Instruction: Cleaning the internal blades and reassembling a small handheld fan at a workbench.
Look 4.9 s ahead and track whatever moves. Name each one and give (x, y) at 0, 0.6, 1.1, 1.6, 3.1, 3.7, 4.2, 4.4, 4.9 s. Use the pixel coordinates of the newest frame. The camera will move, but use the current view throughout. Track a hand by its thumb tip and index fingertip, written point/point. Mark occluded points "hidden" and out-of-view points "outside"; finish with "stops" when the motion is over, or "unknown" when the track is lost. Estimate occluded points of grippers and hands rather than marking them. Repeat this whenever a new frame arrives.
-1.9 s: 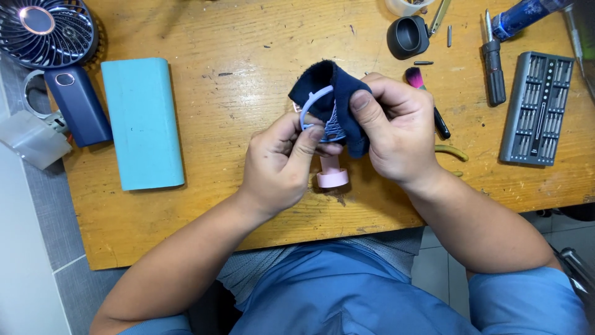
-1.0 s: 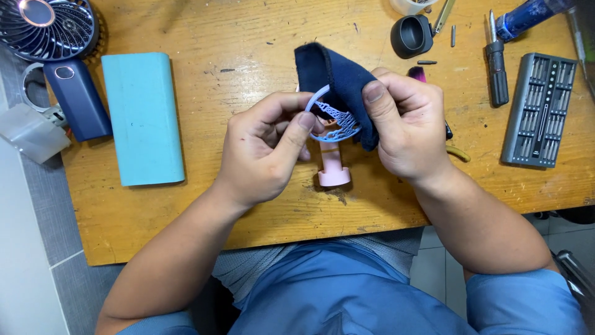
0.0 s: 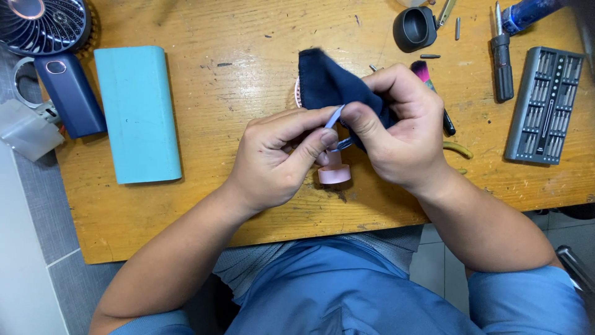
blue Eiffel Tower fan cover ring: (337, 128) (326, 87) (325, 80) (321, 82) (297, 65) (322, 74) (299, 84) (308, 100) (294, 95)
navy cleaning cloth: (337, 87) (361, 74) (358, 71) (365, 70) (286, 114) (290, 121) (315, 118) (381, 74) (313, 123)
left hand: (330, 138)/(342, 115) (293, 110)/(302, 85) (301, 114)/(300, 101) (294, 101)/(308, 84) (256, 106)/(274, 95) (283, 135)/(293, 102) (284, 120)/(299, 144) (324, 139)/(303, 139) (284, 110)/(280, 44)
right hand: (343, 114)/(355, 99) (371, 93)/(354, 75) (359, 100)/(350, 89) (372, 86)/(356, 61) (300, 164)/(289, 112) (301, 166)/(290, 127) (338, 144)/(316, 109) (399, 80)/(387, 62) (329, 145)/(309, 105)

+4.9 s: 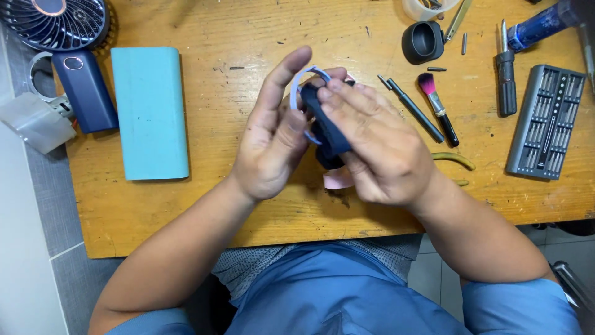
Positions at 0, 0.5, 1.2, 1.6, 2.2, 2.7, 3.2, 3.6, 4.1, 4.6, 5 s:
blue Eiffel Tower fan cover ring: (309, 100) (296, 113) (307, 113) (294, 127) (294, 130) (296, 123) (293, 99) (310, 99) (337, 144) (341, 154) (343, 156)
navy cleaning cloth: (325, 128) (297, 149) (303, 150) (319, 132) (320, 137) (305, 171) (493, 102) (498, 112) stops
clear round fan grille: (391, 125) (391, 125) (391, 125) (391, 125) (391, 125) (391, 125) (391, 125) (392, 124) (422, 87) (356, 114) (350, 127)
left hand: (298, 115)/(297, 50) (250, 84)/(303, 84) (265, 98)/(324, 102) (248, 85)/(313, 78) (250, 107)/(310, 71) (250, 104)/(315, 79) (275, 78)/(299, 46) (295, 81)/(310, 50) (322, 118)/(318, 92) (321, 136)/(313, 131) (331, 138)/(324, 130)
right hand: (339, 150)/(322, 111) (301, 180)/(288, 144) (303, 180)/(287, 145) (318, 154)/(314, 120) (321, 158)/(315, 127) (310, 189)/(297, 170) (531, 93)/(567, 65) (387, 155)/(380, 89) (401, 101)/(412, 70) (372, 143)/(375, 114) (363, 165)/(363, 131)

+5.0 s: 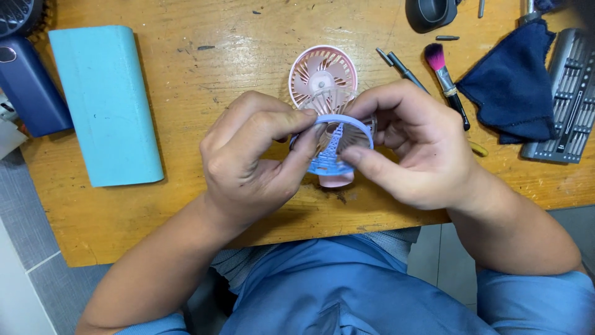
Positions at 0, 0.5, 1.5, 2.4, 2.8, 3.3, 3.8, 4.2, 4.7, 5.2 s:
blue Eiffel Tower fan cover ring: (333, 145) (348, 125) (355, 134) (347, 140) (349, 132) (342, 118) (340, 100) (339, 101) (357, 133) (342, 110)
clear round fan grille: (337, 119) (340, 112) (314, 131) (332, 144) (340, 140) (340, 126) (345, 107) (345, 111) (366, 136) (341, 114)
left hand: (318, 125)/(309, 117) (318, 132)/(318, 105) (289, 140)/(322, 92) (311, 163)/(343, 95) (329, 164)/(344, 117) (325, 139)/(342, 117) (308, 116)/(327, 106) (312, 118)/(323, 80) (326, 146)/(347, 131) (314, 120)/(325, 95)
right hand: (357, 153)/(356, 114) (364, 129)/(382, 84) (327, 169)/(382, 113) (326, 176)/(376, 125) (325, 155)/(365, 100) (322, 140)/(363, 79) (372, 112)/(374, 96) (367, 109)/(375, 78) (374, 133)/(380, 120) (319, 142)/(349, 94)

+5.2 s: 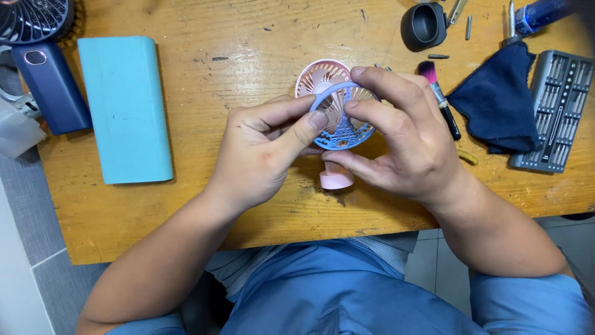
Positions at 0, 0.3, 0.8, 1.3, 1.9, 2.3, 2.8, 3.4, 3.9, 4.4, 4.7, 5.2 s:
blue Eiffel Tower fan cover ring: (344, 116) (354, 109) (381, 77) (397, 88) (380, 113) (364, 118) (360, 132) (334, 139) (330, 145) (340, 135) (358, 152) (358, 150)
clear round fan grille: (344, 114) (353, 109) (376, 77) (392, 89) (374, 114) (359, 119) (355, 132) (330, 139) (328, 144) (338, 135) (344, 134) (356, 133)
pink handheld fan body: (324, 88) (324, 88) (332, 116) (326, 124) (327, 143) (329, 142) (331, 147) (309, 131) (302, 127) (314, 129) (323, 143) (322, 146)
left hand: (318, 124)/(328, 102) (301, 113)/(308, 84) (319, 140)/(307, 56) (317, 152)/(313, 63) (323, 175)/(320, 72) (326, 176)/(323, 75) (328, 183)/(326, 83) (284, 158)/(319, 76) (272, 151)/(317, 73) (295, 152)/(316, 72) (311, 189)/(316, 90) (312, 193)/(315, 94)
right hand: (322, 146)/(351, 101) (338, 141)/(375, 74) (396, 104)/(389, 28) (418, 129)/(412, 25) (382, 167)/(391, 67) (364, 173)/(372, 77) (353, 178)/(371, 94) (319, 174)/(330, 120) (310, 170)/(323, 126) (326, 167)/(348, 109) (339, 184)/(374, 134) (344, 180)/(381, 127)

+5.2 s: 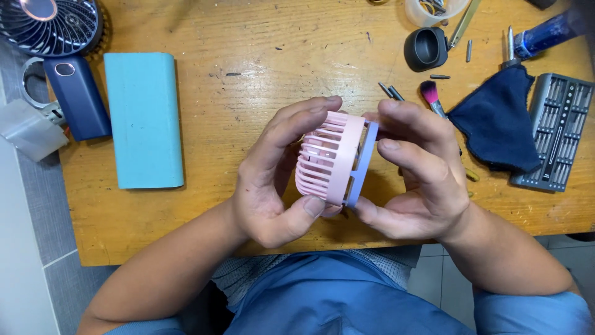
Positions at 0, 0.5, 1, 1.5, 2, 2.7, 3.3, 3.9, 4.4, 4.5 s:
blue Eiffel Tower fan cover ring: (362, 165) (378, 148) (367, 141) (370, 143) (371, 146) (372, 150) (378, 156) (366, 164) (366, 160) (365, 155)
clear round fan grille: (361, 149) (372, 149) (362, 141) (366, 151) (368, 155) (368, 157) (375, 163) (360, 163) (361, 158) (360, 155)
pink handheld fan body: (329, 160) (330, 168) (333, 162) (336, 163) (336, 165) (337, 169) (339, 175) (331, 181) (333, 179) (332, 175)
left hand: (319, 203)/(324, 114) (318, 186)/(318, 102) (322, 180)/(315, 100) (328, 192)/(316, 105) (326, 192)/(317, 105) (329, 192)/(321, 107) (331, 194)/(327, 112) (318, 164)/(333, 120) (320, 154)/(335, 120) (320, 151)/(335, 119)
right hand: (349, 193)/(384, 144) (386, 200)/(381, 117) (371, 191)/(371, 113) (367, 196)/(365, 115) (368, 196)/(365, 120) (365, 199)/(374, 125) (367, 200)/(379, 130) (352, 206)/(371, 127) (354, 196)/(370, 122) (353, 191)/(368, 121)

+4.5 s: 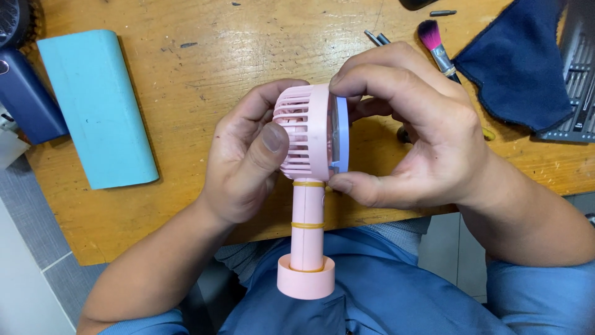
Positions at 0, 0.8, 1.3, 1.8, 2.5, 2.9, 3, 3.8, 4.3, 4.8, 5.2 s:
blue Eiffel Tower fan cover ring: (340, 132) (367, 126) (366, 104) (325, 89) (323, 88) (324, 88) (323, 89) (314, 87) (318, 89) (317, 91) (317, 84)
pink handheld fan body: (305, 160) (307, 145) (300, 128) (296, 113) (296, 115) (297, 115) (296, 116) (299, 116) (299, 117) (299, 119) (296, 112)
left hand: (280, 136)/(305, 89) (334, 206)/(272, 88) (321, 178)/(270, 68) (293, 144)/(262, 49) (297, 143)/(262, 53) (300, 145)/(262, 53) (301, 145)/(261, 53) (288, 120)/(272, 54) (299, 133)/(275, 65) (300, 136)/(277, 71) (306, 129)/(280, 66)
right hand: (331, 176)/(340, 89) (360, 177)/(363, 116) (362, 151)/(359, 107) (338, 140)/(332, 99) (337, 140)/(331, 106) (336, 140)/(330, 106) (337, 139)/(331, 105) (334, 129)/(332, 104) (334, 138)/(335, 114) (334, 139)/(338, 122) (339, 131)/(338, 115)

